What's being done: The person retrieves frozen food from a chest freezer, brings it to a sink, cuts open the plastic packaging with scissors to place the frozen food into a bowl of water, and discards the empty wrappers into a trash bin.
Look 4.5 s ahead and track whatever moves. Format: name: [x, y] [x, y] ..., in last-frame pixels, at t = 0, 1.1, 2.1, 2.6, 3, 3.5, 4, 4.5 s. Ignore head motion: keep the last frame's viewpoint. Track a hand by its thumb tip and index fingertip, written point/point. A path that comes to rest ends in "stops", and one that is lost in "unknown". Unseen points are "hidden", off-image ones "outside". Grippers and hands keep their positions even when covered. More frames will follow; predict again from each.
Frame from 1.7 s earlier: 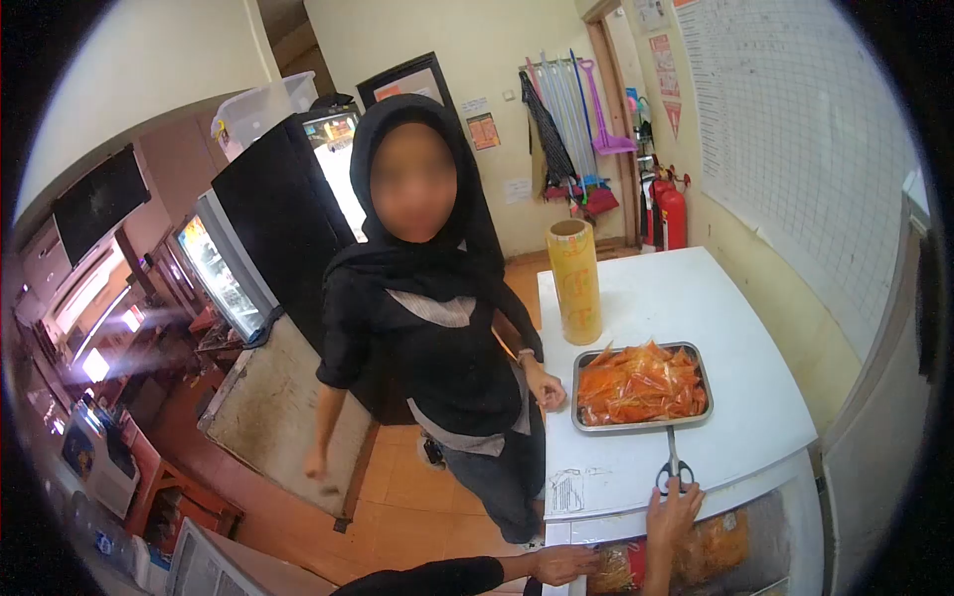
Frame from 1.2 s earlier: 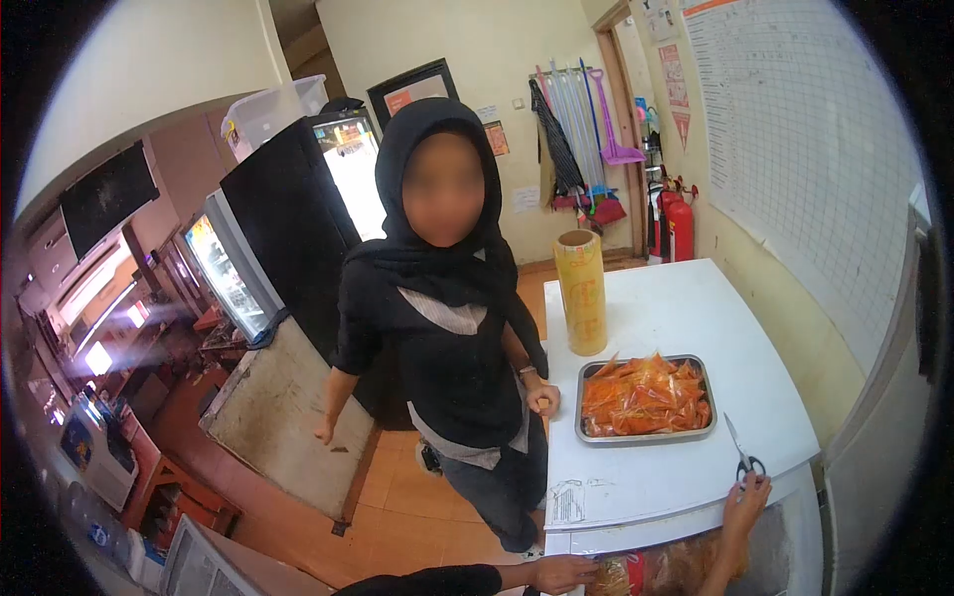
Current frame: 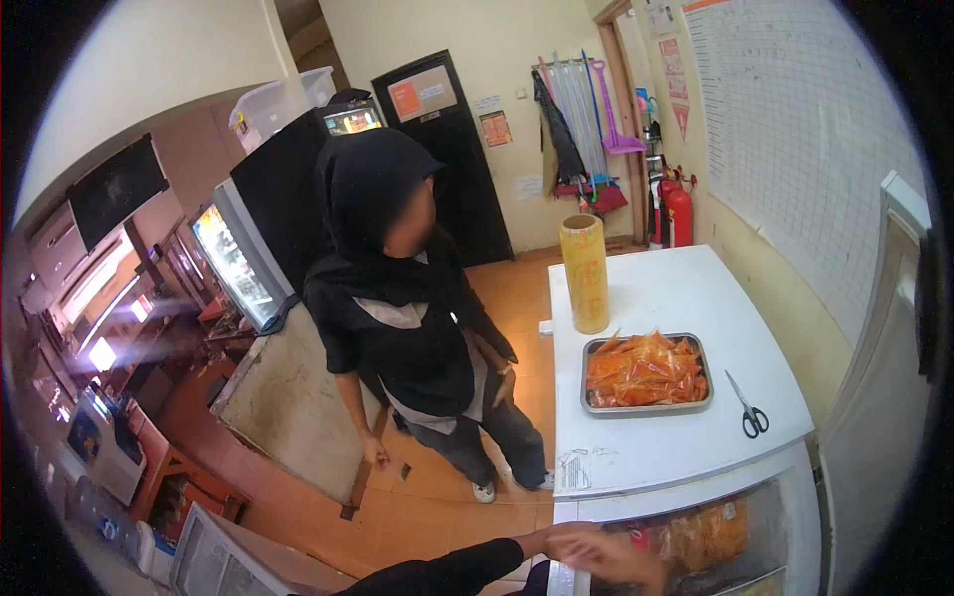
orange frozen food bag with small label: [704, 536] [704, 536] [704, 536] [704, 536] [701, 539] [714, 532] [749, 541] [738, 573]
left hand: [580, 552]/[598, 544] [585, 552]/[604, 542] [591, 552]/[603, 544] [592, 559]/[602, 543] [592, 555]/[596, 545] [589, 552]/[597, 544] [597, 554]/[604, 546] [693, 565]/[701, 563]
right hand: [573, 559]/[563, 545] outside [565, 582]/[556, 587] [705, 524]/[707, 530] [708, 523]/[710, 531] [721, 528]/[721, 538] [760, 563]/[770, 570] outside

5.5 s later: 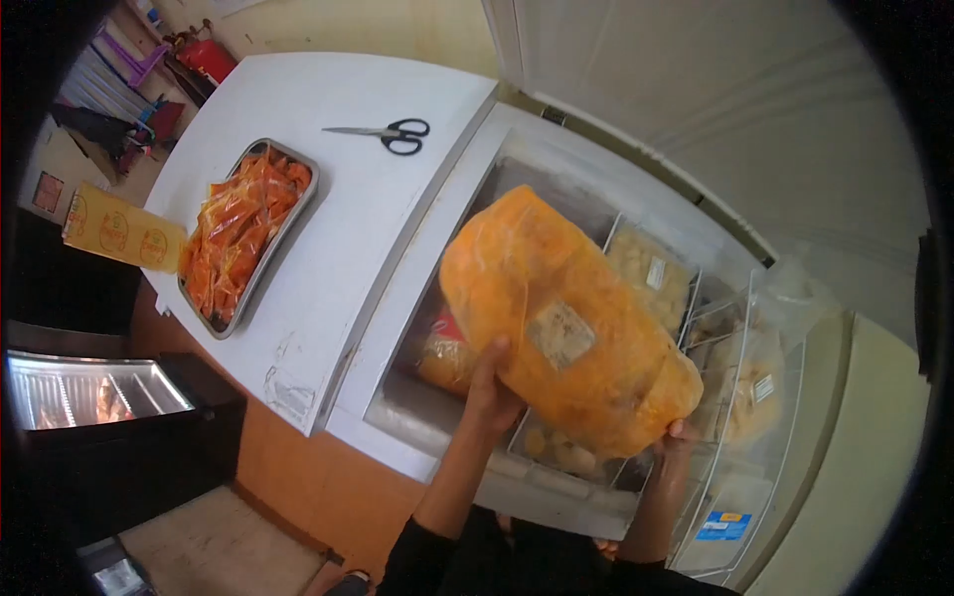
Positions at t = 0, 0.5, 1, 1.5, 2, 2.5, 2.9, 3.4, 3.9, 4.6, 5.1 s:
orange frozen food bag with small label: [563, 325] [542, 366] [497, 336] [464, 327] [473, 352] [466, 355] [500, 319] [539, 284] [542, 278] [548, 273] [552, 275]
brownish frozen food bag: [530, 351] [530, 351] [530, 351] [530, 351] [530, 351] [530, 351] [526, 354] [522, 357] [524, 359] [509, 359] [475, 331]
left hand: [500, 344]/[519, 327] [498, 361]/[514, 351] [441, 376]/[442, 363] [402, 403]/[409, 393] [427, 380]/[422, 362] [451, 332]/[438, 331] [489, 344]/[482, 333] [526, 361]/[519, 347] [548, 382]/[542, 374] [536, 389]/[529, 384] [478, 354]/[465, 351]
right hand: [680, 427]/[665, 373] [583, 399]/[583, 350] [513, 345]/[535, 323] [505, 337]/[491, 337] [507, 366]/[495, 356] [496, 361]/[493, 364] [516, 313]/[535, 316] [552, 271]/[569, 274] [552, 267]/[570, 272] [548, 254]/[573, 259] [547, 263]/[575, 260]

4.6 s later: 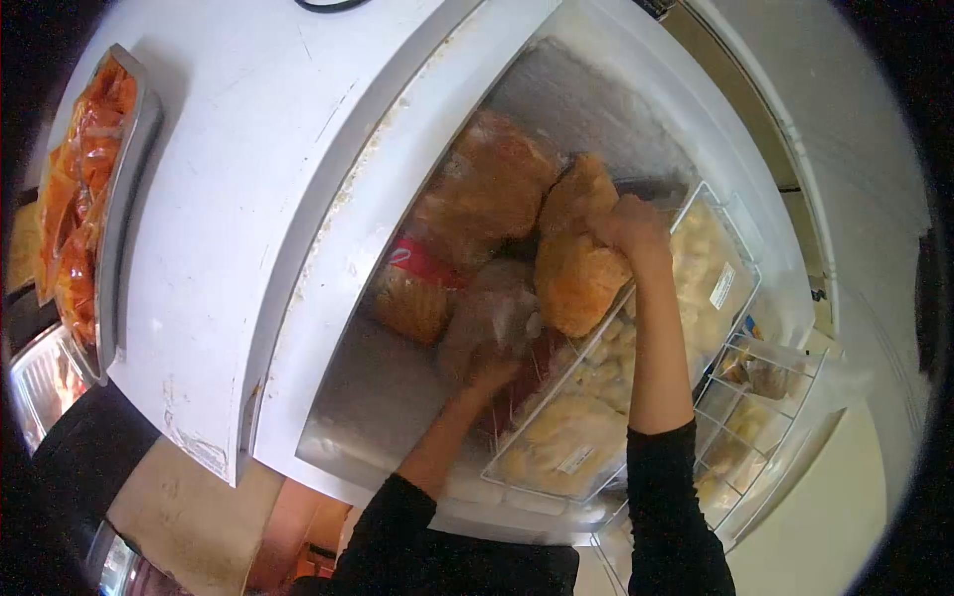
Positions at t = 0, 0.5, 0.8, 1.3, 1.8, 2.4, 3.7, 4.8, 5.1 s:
orange frozen food bag with small label: [578, 246] [580, 242] [566, 248] [525, 276] [527, 280] [541, 291] [564, 261] hidden hidden
brownish frozen food bag: [489, 320] [450, 311] [424, 328] [414, 294] [432, 275] [427, 269] hidden [435, 232] [435, 232]
orange frozen food bag: [489, 182] [489, 182] [489, 182] [489, 182] [489, 182] [489, 182] [504, 244] [513, 231] [522, 280]
left hand: [521, 376]/[511, 359] [451, 361]/[432, 344] [404, 368]/[395, 356] [365, 302]/[360, 302] [375, 304]/[374, 302] [371, 309]/[369, 304] [440, 269]/[452, 262] [506, 289]/[474, 244] [503, 336]/[487, 307]
right hand: [583, 212]/[617, 223] [577, 221]/[615, 219] [575, 229]/[596, 227] [533, 264]/[543, 265] [487, 281]/[503, 283] [505, 262]/[521, 268] [477, 344]/[510, 331] [487, 365]/[477, 368] [488, 330]/[477, 331]

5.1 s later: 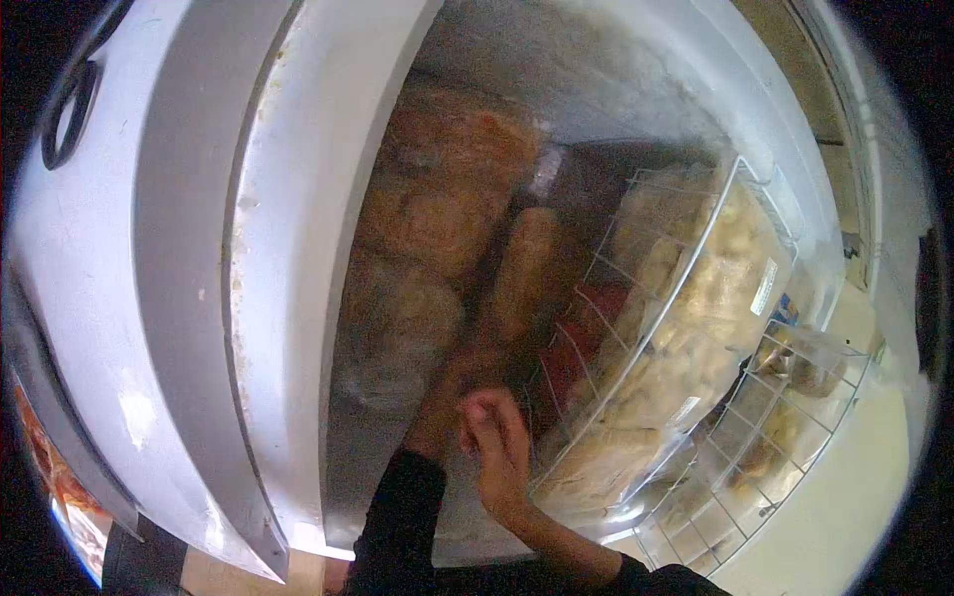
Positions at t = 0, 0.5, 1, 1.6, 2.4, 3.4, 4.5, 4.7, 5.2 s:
pink-orange frozen food bag with green logo: [462, 137] [459, 138] [457, 145] [461, 144] [460, 150] [475, 176] [512, 297] [562, 325] [582, 494]
left hand: [510, 345]/[486, 314] [457, 245]/[440, 229] [448, 170]/[432, 146] [440, 192]/[424, 166] [441, 210]/[426, 183] [449, 220]/[462, 214] [458, 358]/[466, 284] [470, 395]/[494, 322] unknown
right hand: [485, 406]/[473, 404] [484, 141]/[483, 128] [488, 158]/[502, 131] [488, 154]/[498, 120] [508, 132]/[522, 122] [529, 128]/[527, 102] [583, 336]/[608, 293] [623, 353]/[603, 296] [513, 444]/[618, 341]

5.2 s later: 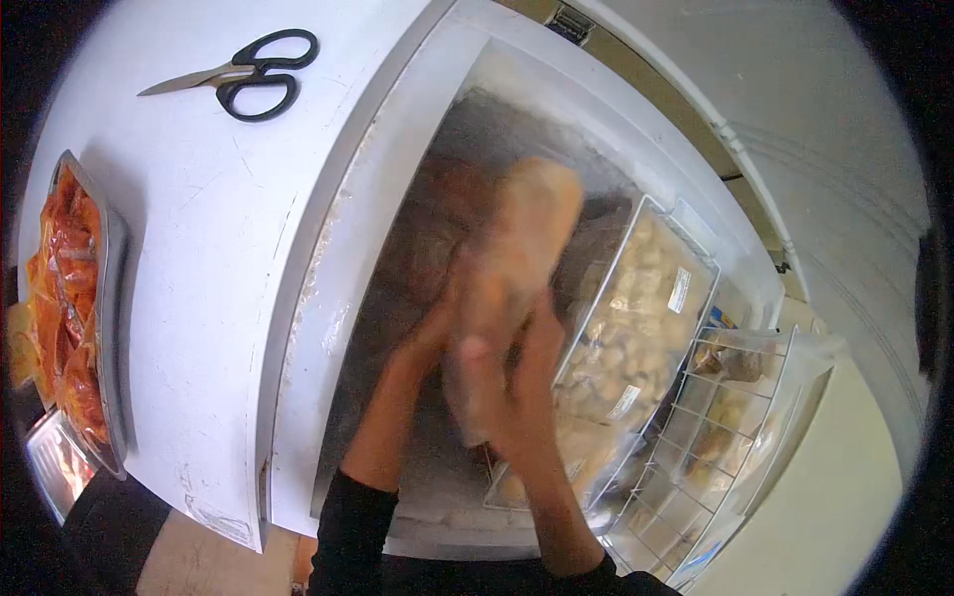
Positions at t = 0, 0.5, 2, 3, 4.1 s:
pink-orange frozen food bag with green logo: [507, 291] hidden [494, 298] [549, 376] [677, 391]
right hand: [479, 342]/[541, 289] [614, 347]/[611, 322] [508, 381]/[550, 339] [556, 459]/[721, 377] outside

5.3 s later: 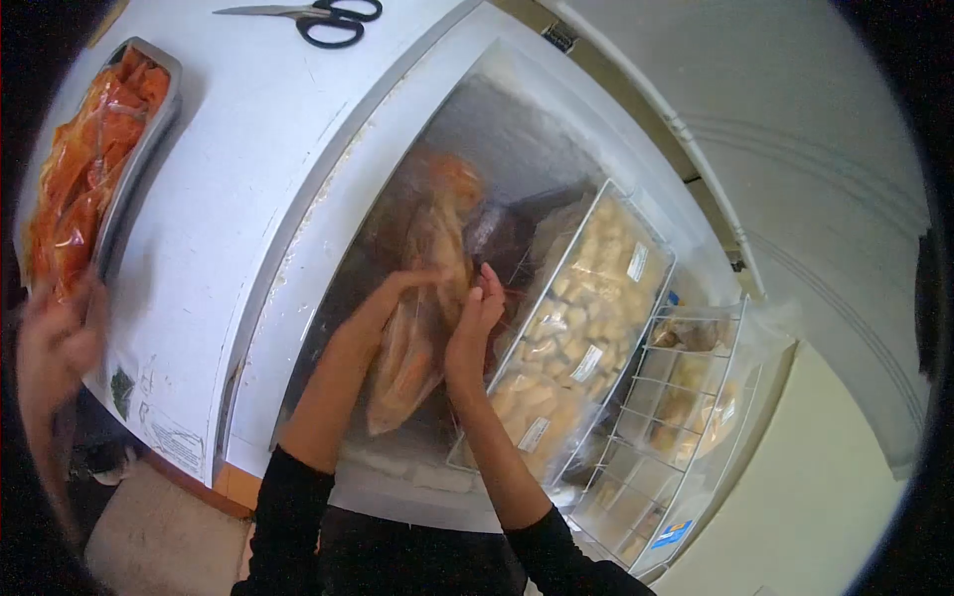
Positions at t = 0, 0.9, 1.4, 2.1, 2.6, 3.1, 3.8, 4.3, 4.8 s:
pink-orange frozen food bag with green logo: [420, 313] [433, 363] hidden hidden hidden hidden hidden hidden hidden
orange frozen food bag with handwritten label: [444, 182] [444, 182] [444, 182] [447, 176] [442, 182] [440, 178] [468, 195] [536, 214] [560, 218]
left hand: [432, 258]/[449, 266] [439, 347]/[431, 346] [445, 343]/[434, 339] [428, 199]/[417, 186] [432, 221]/[421, 208] [429, 214]/[417, 204] [452, 199]/[449, 199] [458, 207]/[503, 199] [488, 205]/[529, 208]
right hand: [477, 289]/[488, 269] [437, 345]/[429, 334] [447, 296]/[439, 290] [453, 187]/[462, 182] [470, 177]/[485, 182] [473, 177]/[478, 171] [523, 157]/[524, 170] [683, 248]/[677, 270] [686, 353]/[679, 373]

